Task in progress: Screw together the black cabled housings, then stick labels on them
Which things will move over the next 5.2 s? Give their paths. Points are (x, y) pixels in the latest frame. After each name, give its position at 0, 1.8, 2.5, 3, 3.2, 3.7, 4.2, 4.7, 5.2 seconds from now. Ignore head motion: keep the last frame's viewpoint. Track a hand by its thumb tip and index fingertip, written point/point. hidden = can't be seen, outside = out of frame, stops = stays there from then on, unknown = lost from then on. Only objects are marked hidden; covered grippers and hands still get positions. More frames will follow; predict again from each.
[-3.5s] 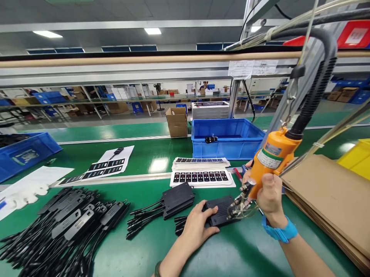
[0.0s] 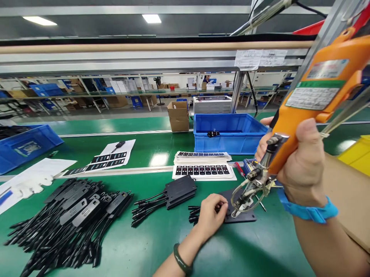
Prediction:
orange electric screwdriver: (309, 104) (332, 129) (343, 143) (349, 150) (340, 151) (292, 145) (273, 148) (273, 154) (309, 127)
black cabled housing: (234, 205) (215, 188) (179, 181) stops
black cabled housing: hidden (236, 210) (236, 210) (236, 210) (236, 210) (236, 210) (235, 211) (236, 211) (222, 201)
left hand: (223, 204)/(228, 205) (206, 203)/(201, 178) unknown
right hand: (308, 118)/(266, 122) (332, 140)/(282, 140) unknown

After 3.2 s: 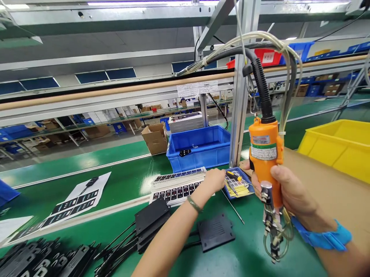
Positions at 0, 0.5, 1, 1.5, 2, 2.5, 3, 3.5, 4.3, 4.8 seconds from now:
orange electric screwdriver: (266, 159) (233, 159) (223, 164) (225, 169) (233, 145) (220, 168) (219, 169) (223, 179) (204, 167) (205, 174)
black cabled housing: (216, 232) (217, 232) (218, 232) (218, 232) (204, 224) (203, 224) (203, 224) (205, 224) (221, 230) (221, 231)
left hand: (223, 181)/(221, 176) (213, 261)/(208, 223) (210, 258)/(209, 228) (212, 259)/(209, 227) (200, 248)/(197, 222) (200, 248)/(197, 221) (200, 248)/(197, 222) (201, 247)/(198, 220) (215, 250)/(213, 223) (215, 250)/(213, 224)
right hand: (271, 166)/(251, 172) (232, 165)/(219, 159) (220, 168)/(212, 166) (222, 177)/(215, 176) (229, 158)/(217, 151) (216, 174)/(208, 168) (216, 178)/(210, 178) (220, 185)/(211, 178) (200, 175)/(193, 171) (199, 185)/(194, 185)

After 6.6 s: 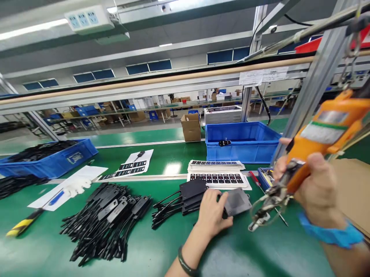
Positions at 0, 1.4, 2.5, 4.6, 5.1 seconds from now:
orange electric screwdriver: (317, 138) (221, 37) hidden (228, 56) (228, 56)
stack of black cabled housings: (193, 199) (204, 214) (215, 248) (220, 245) (221, 253)
left hand: (229, 218)/(227, 195) (199, 216)/(202, 204) (203, 256)/(192, 218) (200, 230)/(228, 230) unknown
right hand: (300, 153)/(278, 145) (218, 43)/(230, 42) (226, 268)/(224, 221) (221, 210)/(208, 230) (226, 231)/(213, 239)

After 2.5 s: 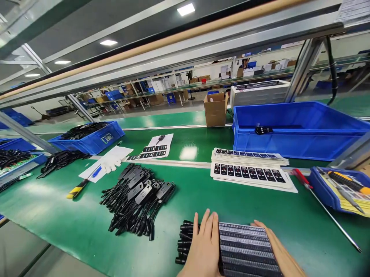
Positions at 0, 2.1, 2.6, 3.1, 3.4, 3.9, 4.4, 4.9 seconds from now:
stack of black cabled housings: (246, 250) outside outside outside (263, 252) (264, 244) (256, 235) (236, 230)
left hand: (233, 257)/(219, 214) (241, 244)/(281, 252) unknown
right hand: (258, 274)/(260, 226) (276, 229)/(250, 244) outside/(261, 262) (294, 246)/(257, 242) (294, 266)/(271, 259) (286, 258)/(273, 263) (269, 259)/(260, 253) (237, 259)/(228, 223)

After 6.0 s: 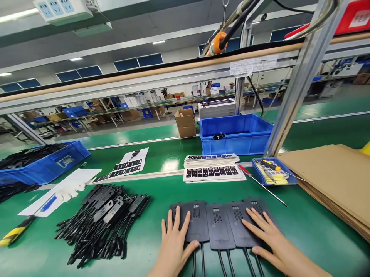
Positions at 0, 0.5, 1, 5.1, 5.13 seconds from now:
stack of black cabled housings: (222, 225) (221, 226) (223, 226) (224, 212) (224, 212)
sheet of black labels: (123, 168) (123, 168) (123, 168) (240, 243) (245, 244)
left hand: (194, 238)/(189, 211) outside/(228, 245) (203, 245)/(194, 212) (232, 249)/(232, 215) (232, 249)/(232, 215)
right hand: (253, 242)/(242, 220) (243, 229)/(248, 205) (240, 252)/(235, 253) (246, 258)/(240, 227) (246, 258)/(240, 227)

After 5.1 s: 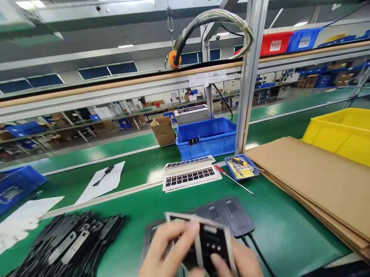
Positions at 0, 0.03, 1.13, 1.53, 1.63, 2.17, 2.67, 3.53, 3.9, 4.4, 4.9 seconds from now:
sheet of black labels: (199, 242) (203, 241) (210, 235) (211, 237) (211, 236) (211, 242) (214, 246) (212, 245) (211, 246) (211, 244) (212, 237)
left hand: (194, 250)/(192, 217) (194, 250)/(192, 217) (209, 205)/(209, 209) (203, 205)/(202, 197) (195, 204)/(191, 193) (205, 241)/(205, 235) (205, 248)/(202, 239) (204, 247)/(203, 237) (204, 245)/(205, 237) (204, 246)/(206, 244) (184, 229)/(203, 235)
right hand: (213, 255)/(209, 226) (213, 255)/(209, 226) (226, 207)/(222, 208) (228, 212)/(223, 212) (228, 212)/(224, 211) (224, 220)/(221, 214) (227, 218)/(224, 202) (219, 226)/(218, 206) (231, 219)/(220, 209) unknown

